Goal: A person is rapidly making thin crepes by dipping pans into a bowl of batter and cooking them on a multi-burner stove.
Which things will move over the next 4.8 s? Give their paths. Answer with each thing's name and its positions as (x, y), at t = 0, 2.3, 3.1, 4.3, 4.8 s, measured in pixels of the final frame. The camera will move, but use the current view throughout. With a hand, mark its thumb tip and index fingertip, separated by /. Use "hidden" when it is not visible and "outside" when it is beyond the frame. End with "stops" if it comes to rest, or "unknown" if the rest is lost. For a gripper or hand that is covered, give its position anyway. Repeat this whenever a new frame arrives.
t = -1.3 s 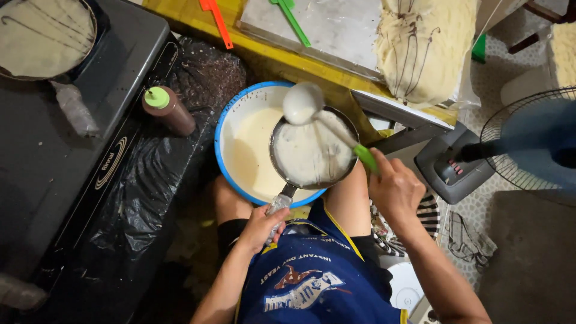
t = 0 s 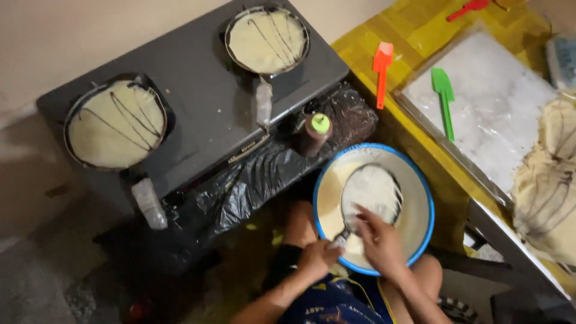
small black crepe pan with wrapped handle: (371, 198) (261, 55) stops
small black crepe pan with wrapped handle: (266, 41) outside (207, 163) (374, 219) (195, 175)
chocolate squeeze bottle with green cap: (316, 133) (316, 133) (316, 133) (444, 253) (292, 141)
left hand: (343, 249)/(332, 253) (302, 239)/(292, 229) (241, 251)/(238, 255) (333, 276)/(325, 286) (254, 275)/(246, 276)
right hand: (357, 218)/(359, 204) outside (302, 152)/(332, 132) (418, 260)/(440, 248) (286, 155)/(304, 132)

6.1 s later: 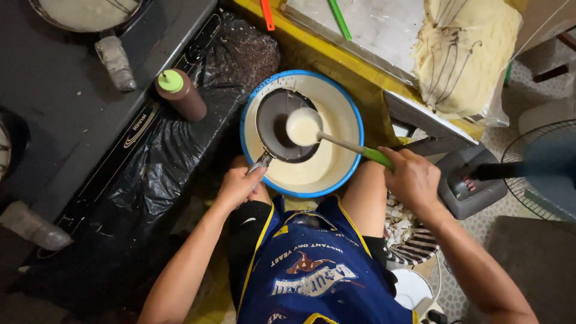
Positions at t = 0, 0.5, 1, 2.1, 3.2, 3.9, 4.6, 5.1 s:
small black crepe pan with wrapped handle: (289, 125) (271, 115) (297, 107) (326, 138) (298, 129) (118, 105) outside outside
small black crepe pan with wrapped handle: (4, 148) (4, 148) (4, 148) (4, 148) (4, 148) outside (343, 64) (473, 5)
ladle with green handle: (337, 142) (328, 110) (328, 140) (370, 130) (319, 177) (334, 183) (347, 188) (347, 188)
left hand: (264, 169)/(257, 182) (256, 167)/(261, 183) (290, 167)/(292, 181) (295, 193)/(287, 204) (272, 183)/(265, 186) (164, 205)/(168, 201) unknown
right hand: (388, 168)/(382, 150) (379, 148)/(370, 128) (382, 171)/(369, 154) (401, 179)/(402, 158) (323, 181)/(318, 166) outside (391, 150)/(375, 137) (472, 79)/(493, 51)

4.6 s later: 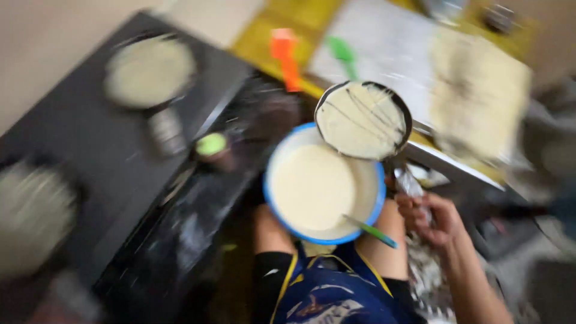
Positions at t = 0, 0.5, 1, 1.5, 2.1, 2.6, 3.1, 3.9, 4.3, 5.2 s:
small black crepe pan with wrapped handle: (363, 121) (476, 61) (476, 48) (222, 137) (200, 222) (344, 209) (327, 197) (254, 198) (314, 198) (312, 177)
ladle with green handle: (369, 230) (369, 230) (369, 230) (369, 230) (369, 230) (369, 230) (369, 230) (369, 216) (369, 210) (369, 192)
chocolate squeeze bottle with green cap: (215, 152) (215, 152) (215, 152) (233, 138) (256, 120) (371, 198) (385, 205) (213, 169) stops
right hand: (416, 199)/(399, 185) (486, 126)/(503, 100) (494, 112)/(506, 83) (308, 196)/(287, 206) (248, 144)/(257, 119) (375, 223)/(377, 200) (377, 223)/(387, 198) (328, 221)/(328, 201) (395, 222)/(395, 220) (415, 218)/(405, 197)

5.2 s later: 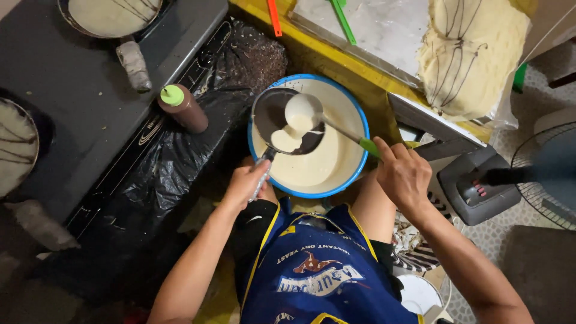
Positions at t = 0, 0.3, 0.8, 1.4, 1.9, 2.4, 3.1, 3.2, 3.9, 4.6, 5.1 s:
small black crepe pan with wrapped handle: (112, 11) (112, 11) (112, 11) (112, 11) (112, 11) (112, 11) outside outside (354, 52) (471, 16) (472, 9)
small black crepe pan with wrapped handle: (288, 121) (280, 119) (314, 115) (327, 140) (321, 136) (310, 137) (286, 112) (269, 74) (113, 1) (127, 5) (127, 5)
ladle with green handle: (337, 129) (330, 114) (332, 143) (373, 136) (350, 170) (351, 175) (357, 176) (358, 176) (364, 178) stops
thin crepe with chocolate lines: (112, 11) (112, 11) (112, 11) (112, 11) (112, 11) (112, 11) outside outside (354, 49) hidden hidden
left hand: (268, 162)/(268, 177) (265, 172)/(273, 187) (299, 167)/(299, 182) (298, 194)/(293, 205) (272, 185)/(260, 181) (273, 184)/(263, 185) (279, 169)/(278, 184) (263, 140)/(269, 161) (166, 44)/(183, 52) (272, 164)/(291, 171) (292, 170)/(303, 174)
right hand: (385, 161)/(376, 139) (378, 151)/(372, 127) (382, 177)/(372, 156) (404, 182)/(406, 159) (379, 187)/(377, 180) (364, 185)/(362, 172) (117, 56)/(147, 68) (130, 41)/(145, 48) (401, 122)/(376, 113) (481, 83)/(496, 59) (501, 63)/(508, 41)

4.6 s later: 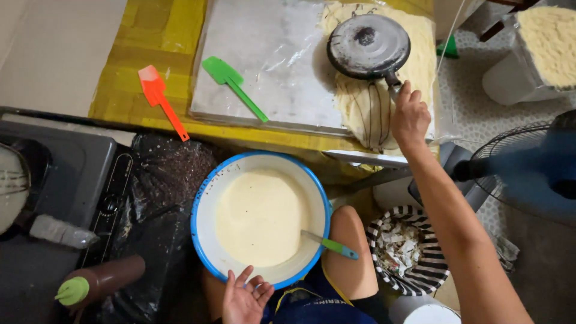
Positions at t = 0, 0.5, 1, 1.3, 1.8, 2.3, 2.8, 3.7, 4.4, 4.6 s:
small black crepe pan with wrapped handle: (368, 47) (365, 44) (364, 49) (356, 64) (283, 69) outside outside (151, 55) outside outside
chocolate squeeze bottle with green cap: (101, 280) (101, 280) (101, 280) (101, 280) (101, 280) (101, 280) (101, 280) (101, 280) (120, 249) (172, 250)
thin crepe with chocolate lines: hidden hidden hidden hidden (353, 86) (353, 93) (358, 76) (379, 112) stops
left hand: (231, 272)/(254, 267) (252, 272)/(266, 268) (270, 278)/(280, 275) (286, 276)/(290, 274) (325, 165)/(310, 151) (351, 82)/(328, 65) (345, 70)/(337, 42) (231, 191)/(235, 184) outside outside
right hand: (406, 106)/(409, 80) (414, 86)/(411, 67) (413, 109)/(411, 93) (406, 129)/(402, 115) (326, 141)/(302, 164) (363, 70)/(371, 64) (382, 71)/(381, 62) (319, 199)/(313, 196) (127, 264)/(133, 233) (175, 248)/(177, 219)

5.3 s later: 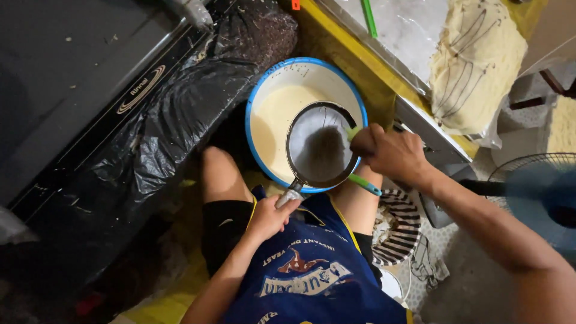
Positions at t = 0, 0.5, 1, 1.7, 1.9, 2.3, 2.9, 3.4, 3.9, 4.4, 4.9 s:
small black crepe pan with wrapped handle: (323, 146) (156, 98) (115, 101) (402, 160) (421, 213) (444, 220) (452, 243) (471, 230) (284, 108) (287, 124) (288, 133)
ladle with green handle: (363, 184) (363, 184) (363, 184) (363, 184) (363, 184) (363, 184) (363, 184) (363, 184) (363, 184) (342, 176) (347, 153)
chocolate squeeze bottle with green cap: (373, 144) (299, 90) (255, 85) (196, 79) stops
green spatula: (368, 16) (368, 16) (368, 16) (421, 189) (428, 240) (459, 265) hidden hidden (371, 17) stops
left hand: (300, 203)/(290, 216) (214, 206)/(215, 204) (200, 204)/(205, 200) (360, 197)/(350, 203) (376, 230)/(361, 234) (398, 239)/(383, 246) (405, 247)/(387, 256) (399, 233)/(387, 247) (276, 193)/(272, 196) (269, 192)/(259, 202) (266, 190)/(255, 199)
right hand: (364, 174)/(376, 150) (288, 104)/(303, 75) (313, 21)/(313, 6) (426, 213)/(431, 204) (417, 262)/(424, 256) (433, 279)/(432, 276) (408, 273)/(407, 269) (446, 252)/(448, 247) (374, 61)/(383, 34) (353, 186)/(355, 183) (375, 166)/(373, 164)

